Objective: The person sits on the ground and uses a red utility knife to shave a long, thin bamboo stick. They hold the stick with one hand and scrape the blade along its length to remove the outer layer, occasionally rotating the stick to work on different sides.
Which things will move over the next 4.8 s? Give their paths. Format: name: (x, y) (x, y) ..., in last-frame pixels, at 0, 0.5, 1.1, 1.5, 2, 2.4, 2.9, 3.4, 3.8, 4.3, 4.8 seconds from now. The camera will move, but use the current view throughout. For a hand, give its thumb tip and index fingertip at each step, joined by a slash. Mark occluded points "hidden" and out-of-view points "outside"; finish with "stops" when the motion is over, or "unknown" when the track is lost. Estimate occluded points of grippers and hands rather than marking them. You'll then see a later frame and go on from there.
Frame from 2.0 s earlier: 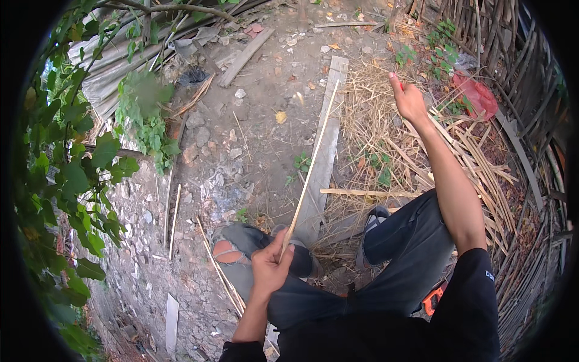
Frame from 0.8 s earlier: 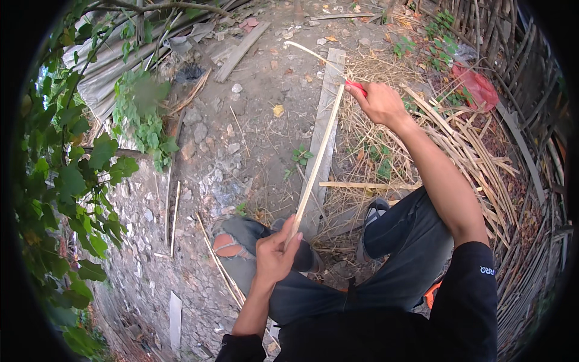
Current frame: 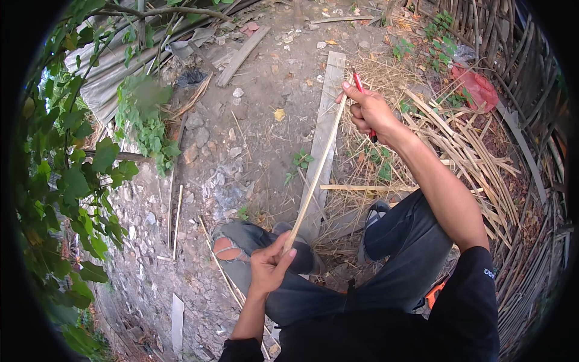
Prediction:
long thin bamboo stick: (304, 206) (283, 200) (291, 202) (300, 211) (283, 208) (288, 210) (285, 209) (283, 206) (279, 205) (281, 206) (287, 207)
red utility knife: (360, 89) (299, 215) (328, 118) (317, 147) (301, 191) (318, 133) (314, 143) (292, 240) (291, 226) (306, 186) (313, 154)
left hand: (293, 251)/(288, 232) (287, 240)/(277, 220) (293, 238)/(283, 218) (293, 257)/(287, 238) (277, 251)/(276, 231) (277, 251)/(277, 231) (277, 250)/(277, 231) (272, 247)/(274, 228) (276, 237)/(277, 218) (282, 242)/(278, 221) (280, 253)/(279, 232)
right hand: (343, 87)/(338, 105) (296, 224)/(320, 215) (319, 119)/(342, 126) (409, 56)/(413, 83) (296, 201)/(320, 195) (304, 153)/(330, 159) (310, 146)/(337, 159) (290, 248)/(313, 238) (289, 238)/(309, 221) (301, 194)/(326, 191) (301, 173)/(328, 177)

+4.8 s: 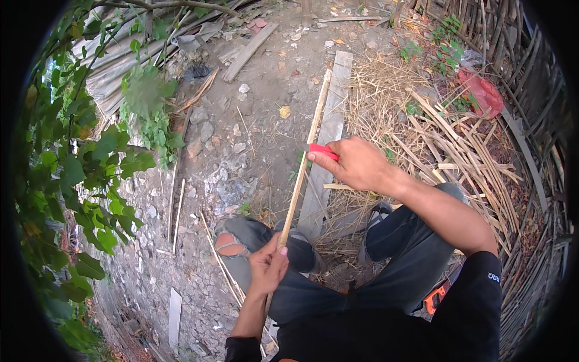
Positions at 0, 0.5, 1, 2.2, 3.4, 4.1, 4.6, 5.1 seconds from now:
long thin bamboo stick: (293, 204) (303, 207) (313, 205) (288, 200) (295, 207) (297, 210) (329, 218) (350, 232)
red utility knife: (323, 151) (362, 90) (382, 76) (299, 226) (314, 177) (323, 151) (394, 103) (415, 180)
left hand: (284, 249)/(284, 228) (288, 253)/(289, 233) (293, 256)/(293, 237) (285, 244)/(280, 224) (294, 246)/(291, 229) (298, 246)/(293, 230) (303, 280)/(298, 262) (301, 282)/(298, 266)
right hand: (309, 170)/(336, 175) (354, 89)/(375, 113) (362, 73)/(358, 89) (299, 229)/(324, 219) (309, 191)/(333, 181) (318, 153)/(344, 156) (375, 103)/(367, 121) (386, 187)/(376, 193)

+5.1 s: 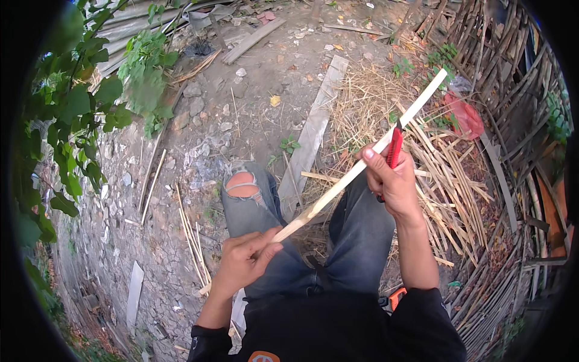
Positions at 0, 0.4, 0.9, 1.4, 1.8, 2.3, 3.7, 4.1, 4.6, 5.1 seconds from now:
long thin bamboo stick: (333, 193) (368, 206) (377, 87) (281, 208) (343, 212) (336, 218) (336, 215) (330, 219) (310, 239) (297, 234)
red utility knife: (394, 148) (469, 155) (366, 217) (414, 214) (405, 198) (357, 223) (343, 226) (341, 225) (356, 213) (410, 181)
left hand: (278, 245)/(277, 228) (242, 260)/(241, 255) (328, 252)/(330, 238) (268, 213)/(261, 189) (305, 243)/(301, 247) (305, 242)/(300, 241) (304, 243)/(309, 228) (299, 250)/(304, 233) (269, 273)/(274, 260) (259, 268)/(258, 265)
right hand: (369, 151)/(360, 158) (460, 140)/(447, 142) (335, 214)/(335, 210) (421, 217)/(413, 208) (396, 199)/(404, 202) (349, 224)/(360, 228) (336, 229)/(353, 233) (332, 229)/(348, 232) (356, 209)/(364, 219) (408, 180)/(406, 199)

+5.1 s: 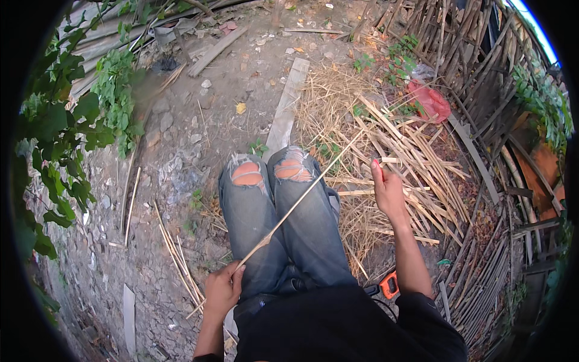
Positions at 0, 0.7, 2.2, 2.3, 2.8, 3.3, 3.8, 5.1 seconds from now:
long thin bamboo stick: (273, 231) (304, 215) (287, 229) (283, 232) (283, 230) (279, 232) (278, 232) (289, 231)
red utility knife: (376, 165) (324, 212) (332, 206) (332, 206) (356, 180) (345, 184) (337, 193) (352, 191)
left hand: (241, 268)/(240, 266) (278, 242)/(273, 244) (248, 263)/(245, 252) (248, 264)/(245, 255) (244, 264)/(243, 253) (240, 267)/(239, 255) (237, 267)/(237, 255) (253, 265)/(253, 248)
right hand: (374, 164)/(376, 184) (322, 208)/(337, 217) (331, 199)/(344, 209) (324, 208)/(340, 213) (342, 183)/(355, 194) (341, 186)/(351, 198) (342, 181)/(357, 193) (341, 194)/(350, 205)

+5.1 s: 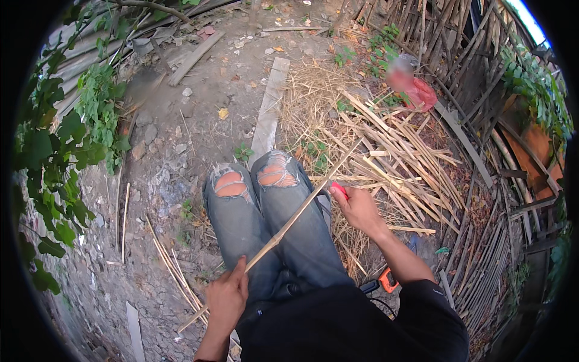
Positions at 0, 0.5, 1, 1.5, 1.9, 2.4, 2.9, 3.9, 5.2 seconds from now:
long thin bamboo stick: (278, 237) (277, 235) (276, 234) (273, 238) (272, 238) (263, 240) (259, 242) (262, 240) (265, 233)
red utility knife: (339, 190) (324, 200) (337, 185) (313, 219) (312, 217) (333, 187) (362, 162) (375, 157) (326, 191)
left hand: (245, 274)/(244, 258) (250, 269)/(241, 280) (243, 272)/(242, 276) (239, 276)/(231, 287) (237, 275)/(229, 285) (227, 280)/(223, 287) (221, 281)/(218, 285) (221, 277)/(221, 269) (230, 266)/(226, 279)
right hand: (327, 194)/(338, 205) (314, 206)/(331, 212) (329, 188)/(345, 198) (316, 208)/(332, 214) (315, 206)/(333, 212) (336, 176)/(351, 189) (350, 162)/(360, 182) (364, 151)/(367, 171) (303, 199)/(320, 208)

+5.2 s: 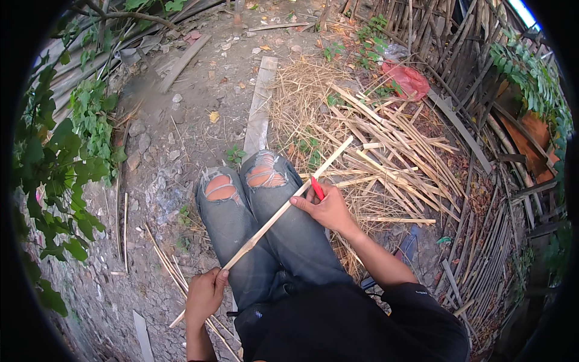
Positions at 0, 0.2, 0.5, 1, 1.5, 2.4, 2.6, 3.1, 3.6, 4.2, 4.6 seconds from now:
long thin bamboo stick: (259, 235) (263, 232) (268, 233) (276, 224) (276, 225) (278, 222) (278, 222) (277, 223) (274, 224) (262, 238) (254, 242)
red utility knife: (318, 189) (317, 189) (315, 190) (313, 194) (309, 204) (305, 209) (305, 209) (313, 195) (317, 187) (321, 184) (371, 147)
left hand: (226, 270)/(223, 283) (235, 267)/(229, 276) (242, 267)/(235, 263) (258, 253)/(250, 241) (255, 256)/(252, 239) (260, 254)/(258, 240) (261, 254)/(258, 240) (259, 254)/(257, 240) (251, 260)/(250, 245) (230, 279)/(229, 264) (218, 284)/(217, 272)
right hand: (295, 199)/(313, 206) (292, 200)/(310, 208) (288, 203)/(307, 207) (289, 202)/(303, 202) (297, 206)/(309, 207) (297, 211)/(313, 215) (297, 212)/(313, 215) (302, 203)/(319, 207) (311, 189)/(327, 198) (315, 183)/(328, 194) (370, 138)/(363, 160)

